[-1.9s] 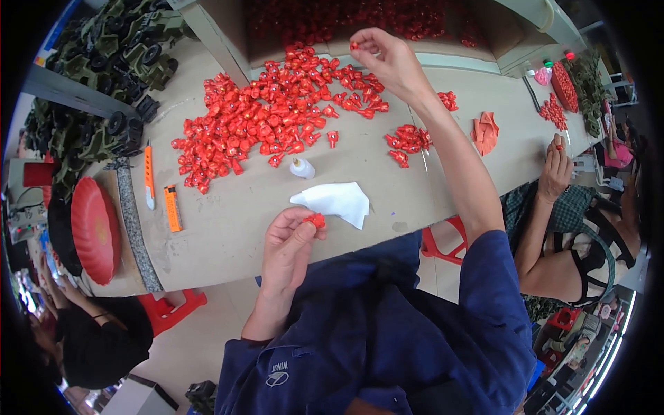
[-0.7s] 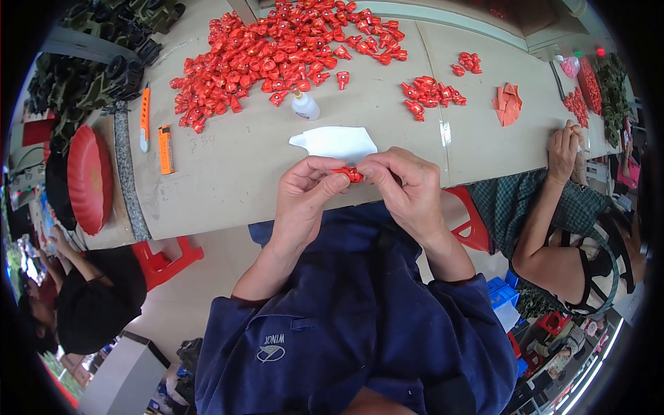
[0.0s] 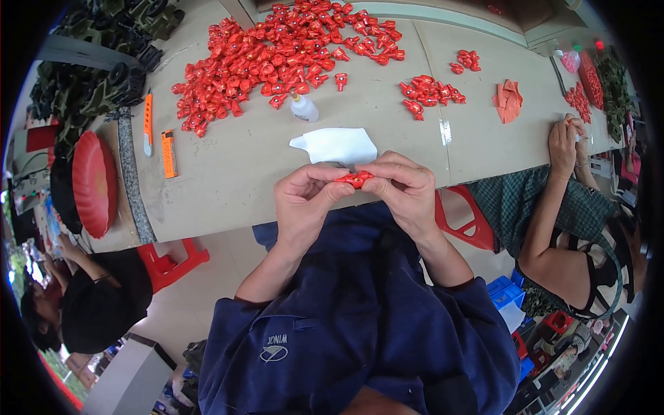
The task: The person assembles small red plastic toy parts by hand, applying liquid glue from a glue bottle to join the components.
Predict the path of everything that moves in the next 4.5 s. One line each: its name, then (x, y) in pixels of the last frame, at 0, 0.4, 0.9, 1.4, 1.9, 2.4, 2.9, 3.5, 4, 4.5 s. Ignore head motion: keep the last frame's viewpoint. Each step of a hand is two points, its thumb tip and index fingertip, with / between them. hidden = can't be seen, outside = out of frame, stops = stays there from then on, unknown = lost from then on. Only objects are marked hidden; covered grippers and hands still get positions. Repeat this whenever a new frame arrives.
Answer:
red plastic toy part: (349, 179) (347, 180) (350, 191) (349, 188) (349, 184) (351, 185) (351, 183) (351, 178) (412, 105) hidden
red plastic toy part: (362, 178) (361, 179) (362, 192) (362, 188) (362, 184) (362, 184) (363, 183) (363, 178) (423, 111) hidden
left hand: (346, 187)/(344, 173) (346, 186)/(344, 175) (347, 197)/(346, 187) (348, 194)/(346, 183) (346, 190)/(346, 179) (348, 192)/(346, 179) (349, 189)/(348, 176) (348, 186)/(346, 174) (283, 144)/(278, 131) (269, 100)/(269, 89)

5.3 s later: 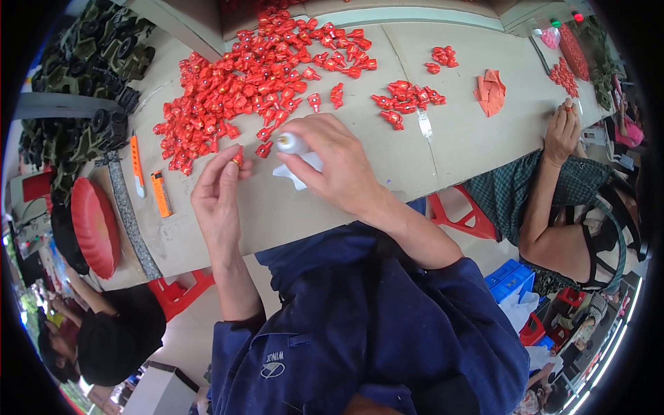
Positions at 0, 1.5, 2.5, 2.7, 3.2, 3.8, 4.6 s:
small glue bottle with yellow nozzle: (292, 143) (381, 198) stops
red plastic toy part: (238, 159) (312, 196) (310, 193) (309, 192) (307, 190) (309, 191) (316, 193)
left hand: (234, 167)/(235, 151) (297, 200)/(304, 182) (297, 198)/(304, 179) (295, 197)/(301, 179) (293, 196)/(300, 178) (294, 197)/(301, 179) (299, 197)/(308, 180)
right hand: (288, 159)/(288, 130) (372, 211)/(371, 185) (368, 209)/(366, 186) (369, 209)/(367, 185) (369, 207)/(367, 184) (371, 204)/(370, 179) (370, 204)/(370, 179)

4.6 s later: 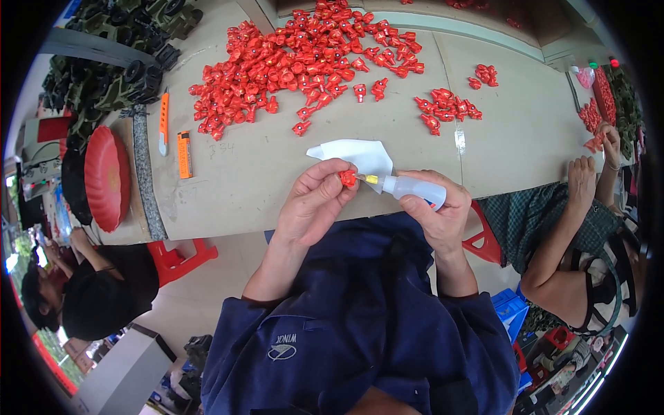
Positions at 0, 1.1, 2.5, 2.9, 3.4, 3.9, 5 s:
small glue bottle with yellow nozzle: (411, 190) (394, 121) (348, 111) stops
red plastic toy part: (349, 178) (338, 176) (353, 183) (354, 187) (363, 192) (363, 194) (359, 209)
red plastic toy part: hidden hidden (367, 181) (366, 187) (373, 192) (375, 193) (369, 210)
left hand: (331, 179)/(343, 164) (323, 182)/(327, 165) (344, 186)/(347, 171) (349, 190)/(351, 176) (353, 194)/(356, 183) (351, 195)/(355, 184) (352, 210)/(353, 200)
right hand: (400, 199)/(404, 175) (386, 134)/(393, 109) (387, 183)/(375, 166) (381, 195)/(372, 175) (379, 197)/(378, 181) (378, 197)/(374, 181) (374, 212)/(376, 198)

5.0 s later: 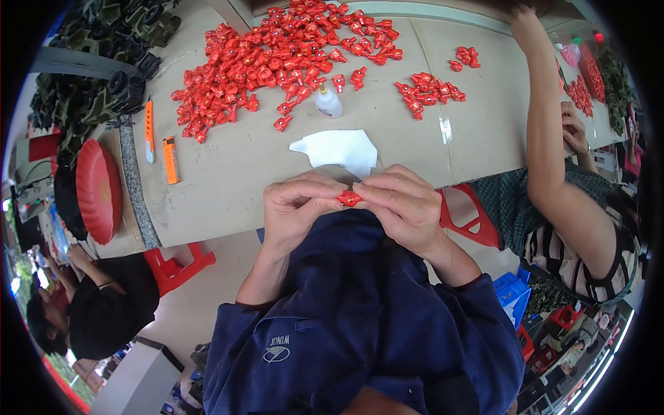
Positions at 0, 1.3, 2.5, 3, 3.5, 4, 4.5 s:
small glue bottle with yellow nozzle: (329, 102) (329, 102) (386, 171) (382, 172) (384, 172) (388, 167) (390, 167)
red plastic toy part: (344, 198) (386, 100) hidden (422, 99) stops
red plastic toy part: (354, 198) (397, 104) hidden hidden (431, 98) stops
red plastic toy part: (282, 123) (278, 123) (317, 160) (317, 161) (319, 161) (319, 161) (312, 159)
left hand: (339, 201)/(339, 191) (285, 126)/(272, 108) (299, 159)/(314, 145) (299, 160)/(316, 147) (300, 158)/(319, 146) (304, 159)/(322, 148) (299, 160)/(313, 145)
right hand: (362, 201)/(362, 187) (405, 111)/(407, 98) (373, 187)/(376, 157) (372, 186)/(374, 158) (373, 184)/(376, 157) (376, 180)/(379, 153) (378, 180)/(381, 154)

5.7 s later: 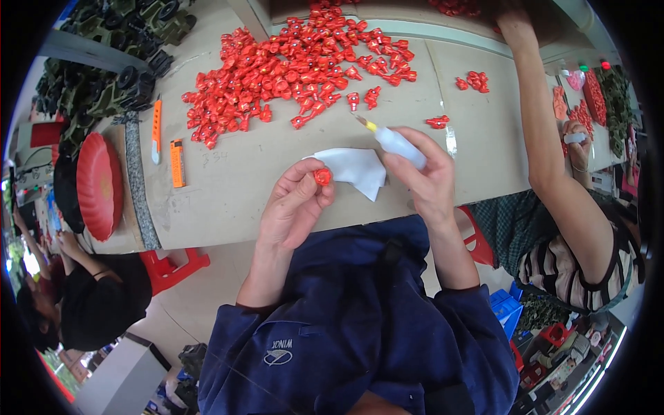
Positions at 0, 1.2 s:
small glue bottle with yellow nozzle: (398, 146) (338, 121)
right hand: (388, 157)/(390, 132) (438, 126)/(438, 117)

